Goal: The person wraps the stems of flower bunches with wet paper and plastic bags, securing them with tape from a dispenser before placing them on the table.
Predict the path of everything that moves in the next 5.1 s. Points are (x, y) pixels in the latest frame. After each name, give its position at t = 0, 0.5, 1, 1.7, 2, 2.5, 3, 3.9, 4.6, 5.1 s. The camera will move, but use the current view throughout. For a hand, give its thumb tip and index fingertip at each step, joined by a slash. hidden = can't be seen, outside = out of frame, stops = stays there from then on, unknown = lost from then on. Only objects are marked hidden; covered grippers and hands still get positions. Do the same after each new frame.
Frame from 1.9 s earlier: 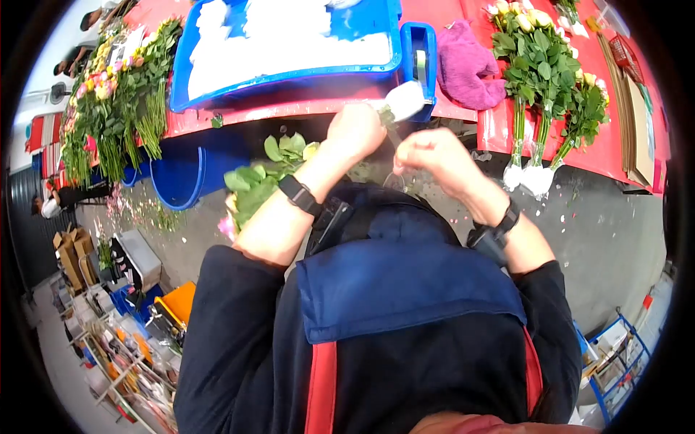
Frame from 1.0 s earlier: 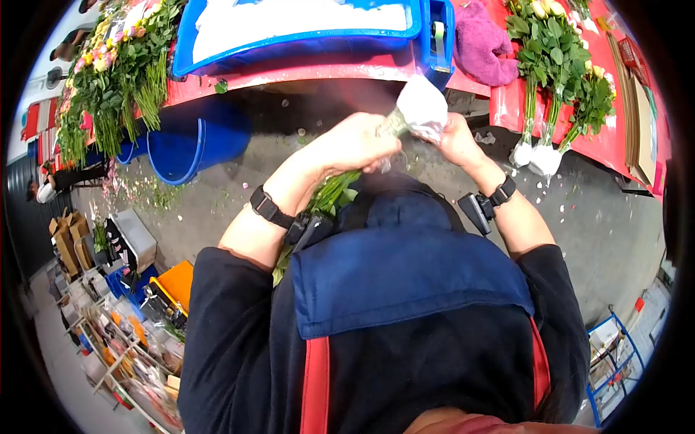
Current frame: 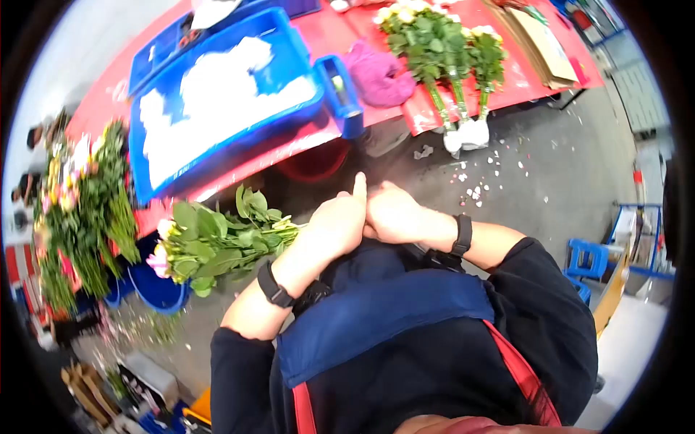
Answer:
bunch of pink and yellow roses: (255, 237) (487, 42) (500, 59) (499, 52) (507, 38) outside outside outside outside hidden
bunch of roses with wrapped stems: (421, 63) (421, 63) (436, 54) (436, 53) (459, 35) outside outside outside hidden hidden
bunch of roses with wrapped stems: (450, 60) (450, 60) (450, 60) (455, 55) (474, 39) outside outside outside hidden hidden
bunch of roses with wrapped stems: (485, 69) (485, 69) (485, 69) (495, 71) (505, 59) outside outside hidden hidden hidden
left hand: (353, 224)/(355, 177) (442, 126)/(443, 113) (463, 84)/(438, 82) (464, 88)/(448, 85) (479, 78)/(467, 68) outside outside (365, 179)/(361, 178) (195, 286)/(195, 285) (89, 275)/(92, 275)
right hand: (367, 227)/(371, 223) (483, 124)/(486, 126) (490, 110)/(497, 106) (481, 107)/(475, 100) (487, 100)/(485, 91) outside outside (426, 103)/(426, 106) (233, 170)/(235, 167) (157, 188)/(159, 185)

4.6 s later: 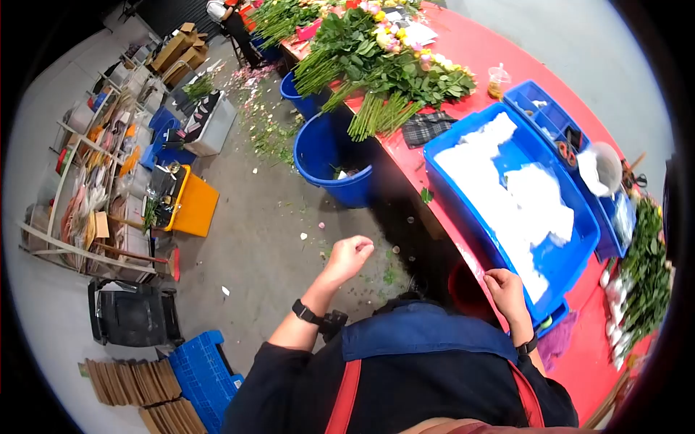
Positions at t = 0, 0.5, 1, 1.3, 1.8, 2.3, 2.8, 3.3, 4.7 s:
bunch of long-stemmed roses: (339, 52) (339, 52) (337, 46) (332, 43) (345, 72) (369, 111) (372, 120) (314, 101) (356, 157)
left hand: (372, 247)/(370, 243) (326, 82)/(326, 85) (330, 53)/(322, 47) (324, 46)/(315, 43) (368, 64)/(370, 71) (400, 112)/(401, 122) (393, 120)/(392, 129) (332, 91)/(335, 102) (405, 187)/(424, 151)
right hand: (487, 278)/(488, 276) (458, 192)/(460, 192) (437, 162)/(440, 163) (425, 136)/(428, 136) (371, 120)/(390, 93) (428, 182)/(437, 177) (406, 160)/(411, 164) (383, 172)/(385, 173) (421, 196)/(427, 190)

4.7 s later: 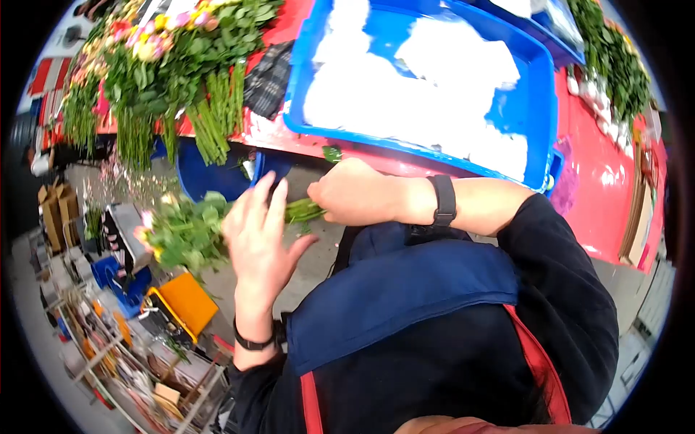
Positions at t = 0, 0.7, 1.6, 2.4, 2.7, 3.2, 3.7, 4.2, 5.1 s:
bunch of long-stemmed roses: (233, 222) (384, 216) (446, 180) (446, 181) (431, 179) (430, 195) (434, 188) (416, 183) (384, 174)
white wet paper sheet: (494, 146) (508, 153) (512, 140) (507, 130) (527, 117) (493, 108) (476, 101) (455, 92) (421, 73)
small clear plastic bag: hidden hidden hidden hidden hidden hidden hidden (479, 55) (487, 79)
left hand: (306, 236)/(284, 185) (432, 170)/(420, 169) (475, 135)/(464, 125) (480, 130)/(469, 123) (462, 117)/(451, 109) (483, 142)/(479, 137) (449, 119)/(457, 142) (417, 110)/(430, 127) (410, 92)/(416, 105)
right hand: (330, 214)/(331, 199) (494, 162)/(494, 155) (509, 156)/(510, 140) (511, 119)/(502, 115) (546, 104)/(528, 95) (486, 122)/(492, 87) (472, 123)/(453, 92) (429, 110)/(416, 100) (494, 84)/(491, 88)

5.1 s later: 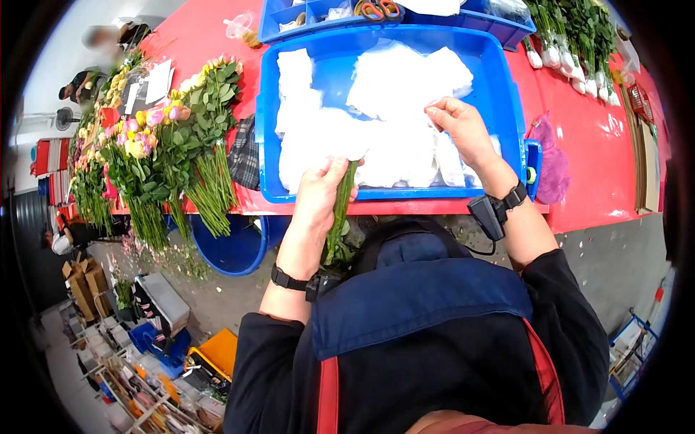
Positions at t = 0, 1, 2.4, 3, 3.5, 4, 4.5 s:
bunch of long-stemmed roses: (339, 233) (294, 254) (471, 277) (523, 298) (459, 293) (462, 331) (490, 293)
white wet paper sheet: (342, 138) (304, 162) (551, 233) (595, 274) (557, 246) (563, 299) (588, 257)
small clear plastic bag: (418, 109) (297, 169) (527, 226) (577, 267) (539, 235) (546, 288) (572, 247)
strip of clear tape: hidden hidden (536, 212) (549, 244) (519, 252) (517, 261) (547, 243)
left hand: (343, 154)/(354, 163) (291, 168)/(296, 160) (505, 243)/(494, 238) (548, 280)/(539, 276) (505, 241)/(496, 238) (506, 292)/(495, 286) (531, 247)/(522, 240)
right hand: (427, 110)/(427, 114) (322, 232)/(326, 224) (536, 216)/(536, 212) (551, 240)/(556, 221) (528, 268)/(525, 272) (531, 261)/(516, 246) (560, 270)/(553, 260)

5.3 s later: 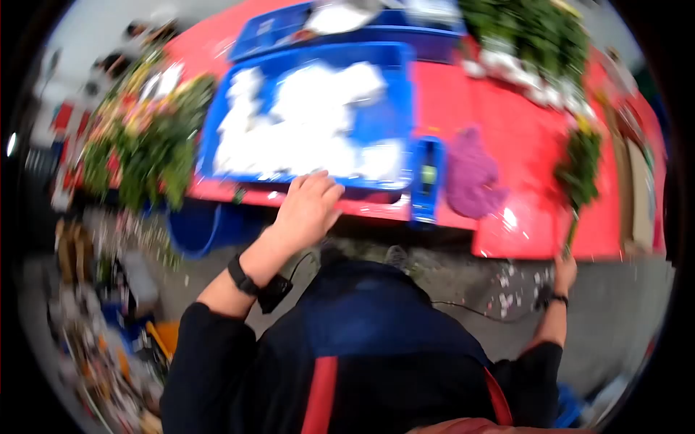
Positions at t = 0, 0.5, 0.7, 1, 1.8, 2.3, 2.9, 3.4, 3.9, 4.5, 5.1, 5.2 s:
bunch of long-stemmed roses: (579, 182) (567, 177) (560, 176) stops
bunch of long-stemmed roses: (144, 156) (144, 156) (144, 156) (144, 157) (104, 171) (157, 203) (167, 215) (184, 201) (215, 191) (219, 178) (216, 190) (216, 187)
white wet paper sheet: hidden hidden hidden hidden hidden (291, 147) (291, 147) (308, 151) (285, 160) (274, 145) (265, 125) (236, 127)
left hand: (336, 212)/(341, 190) (167, 185)/(168, 186) (152, 179)/(150, 177) (154, 175)/(148, 176) (137, 172)/(142, 172) (216, 219)/(216, 217) (215, 200)/(211, 208) (232, 178)/(227, 187) (265, 154)/(268, 155) (265, 149)/(263, 150) (266, 155)/(267, 159) (267, 157)/(269, 159)
right hand: (558, 252)/(562, 249) (546, 221)/(559, 210) (460, 178)/(470, 160) (342, 156)/(339, 135) (167, 204)/(169, 192) (215, 201)/(214, 193) (243, 165)/(249, 157) (305, 142)/(310, 138) (292, 145)/(290, 145) (281, 148)/(286, 136) (272, 123)/(281, 108) (254, 151)/(250, 127)

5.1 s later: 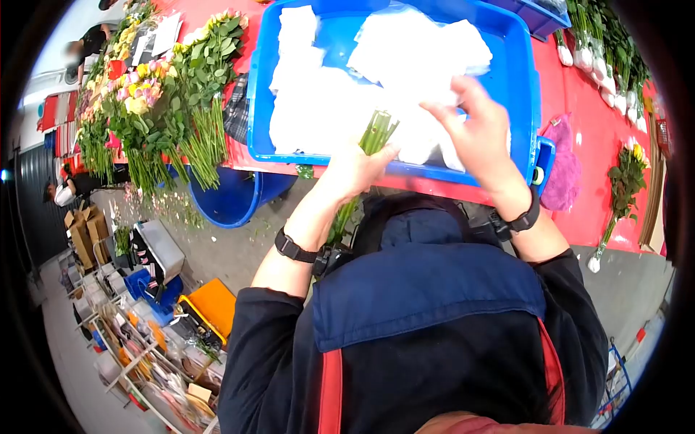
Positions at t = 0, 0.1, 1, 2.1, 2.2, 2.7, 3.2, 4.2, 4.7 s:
bunch of long-stemmed roses: (343, 217) (346, 215) (354, 217) (268, 213) (269, 213) (286, 217) (283, 220) (250, 221) (270, 237)
white wet paper sheet: (426, 125) (384, 126) (379, 126) (254, 133) (257, 134) (276, 140) (262, 140) (227, 127) (280, 129)
small clear plastic bag: hidden hidden (421, 56) (372, 100) (371, 108) (339, 145) (336, 132) (251, 140) (293, 155)
left hand: (393, 149)/(390, 151) (398, 154)/(396, 154) (365, 152)/(375, 163) (282, 144)/(288, 152) (286, 146)/(293, 153) (312, 161)/(323, 157) (297, 158)/(302, 155) (231, 143)/(252, 138) (294, 180)/(298, 174)
right hand: (424, 116)/(436, 94) (398, 156)/(396, 121) (360, 147)/(352, 142) (367, 109)/(364, 105) (370, 113)/(370, 112) (338, 160)/(345, 151) (351, 132)/(354, 130) (252, 208)/(261, 201) (299, 179)/(308, 167)

